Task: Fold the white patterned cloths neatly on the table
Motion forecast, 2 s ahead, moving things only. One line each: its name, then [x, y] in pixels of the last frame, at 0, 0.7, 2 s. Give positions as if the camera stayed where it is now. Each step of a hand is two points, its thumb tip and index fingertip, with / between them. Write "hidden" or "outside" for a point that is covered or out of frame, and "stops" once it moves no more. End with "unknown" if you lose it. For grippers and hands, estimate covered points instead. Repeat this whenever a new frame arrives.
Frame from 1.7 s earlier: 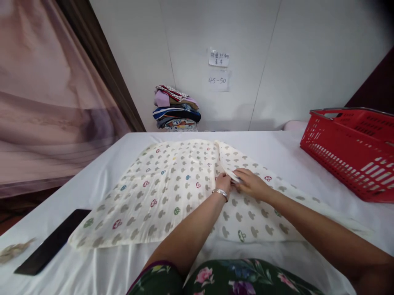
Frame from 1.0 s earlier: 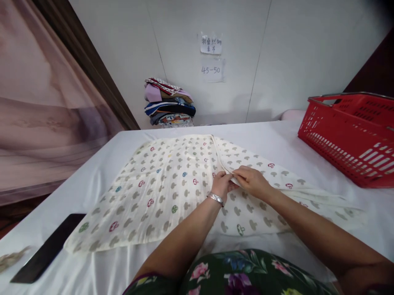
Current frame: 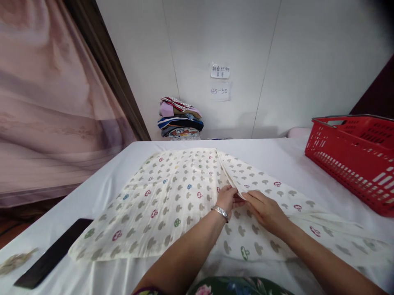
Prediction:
left hand: [241, 190]/[239, 188] [226, 173]/[229, 169] [232, 164]/[232, 163]
right hand: [253, 204]/[240, 195] [262, 204]/[248, 195] [295, 178]/[287, 174]

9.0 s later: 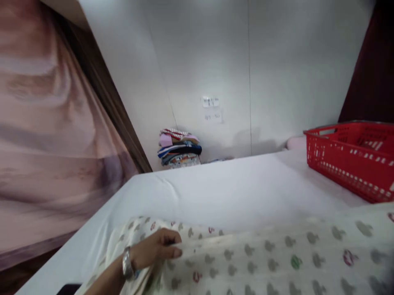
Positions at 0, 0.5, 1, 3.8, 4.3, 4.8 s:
white mushroom-patterned cloth: [252, 262] [221, 156] [240, 170] hidden [236, 201] [254, 211]
left hand: [183, 257]/[177, 259] [169, 101]/[163, 106] [199, 187]/[201, 187] unknown

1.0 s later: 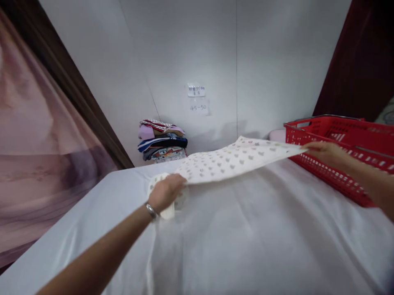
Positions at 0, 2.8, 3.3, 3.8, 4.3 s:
white mushroom-patterned cloth: [225, 163] hidden [221, 193] [237, 201] [246, 204]

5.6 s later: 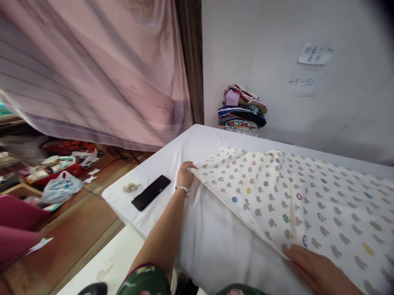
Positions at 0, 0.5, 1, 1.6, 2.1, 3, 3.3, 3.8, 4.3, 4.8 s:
white mushroom-patterned cloth: [305, 205] [286, 200] [281, 196] [279, 191] [271, 189] [275, 202] [269, 203] [269, 206] [279, 202] [298, 210]
left hand: [193, 170]/[196, 169] [195, 166]/[194, 163] [194, 166]/[196, 165] [194, 167]/[196, 166] [192, 166]/[194, 165] [213, 182]/[220, 177] [220, 190]/[228, 188] [224, 195]/[232, 193] [193, 166]/[195, 161] [194, 166]/[196, 162]

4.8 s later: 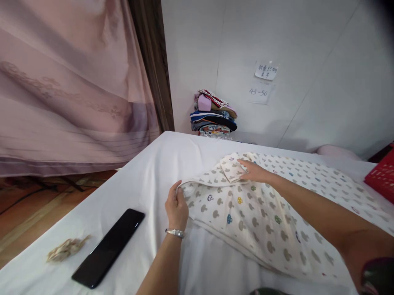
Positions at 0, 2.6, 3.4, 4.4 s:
white mushroom-patterned cloth: [286, 209] [220, 201] [219, 201] [226, 204]
left hand: [180, 190]/[181, 183] [129, 240]/[130, 232] [132, 237]/[131, 232] [126, 240]/[126, 234]
right hand: [241, 176]/[236, 162] [191, 120]/[190, 118] [184, 163]/[179, 162] [175, 184]/[168, 187]

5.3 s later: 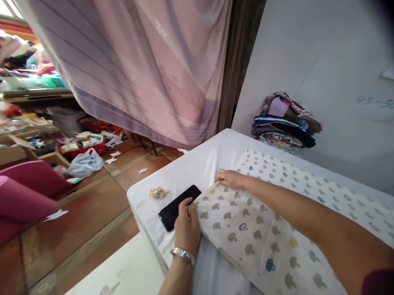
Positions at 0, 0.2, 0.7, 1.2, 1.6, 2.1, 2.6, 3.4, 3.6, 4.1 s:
white mushroom-patterned cloth: [305, 221] [309, 214] [285, 221] [285, 219] [278, 214] [270, 208] [270, 211] [390, 283] outside outside
right hand: [222, 182]/[219, 184] [217, 178]/[213, 179] [242, 159]/[236, 159] [241, 161]/[239, 163] [240, 159]/[237, 159] [249, 154]/[249, 151] [246, 151]/[247, 146] outside/[287, 268] outside outside

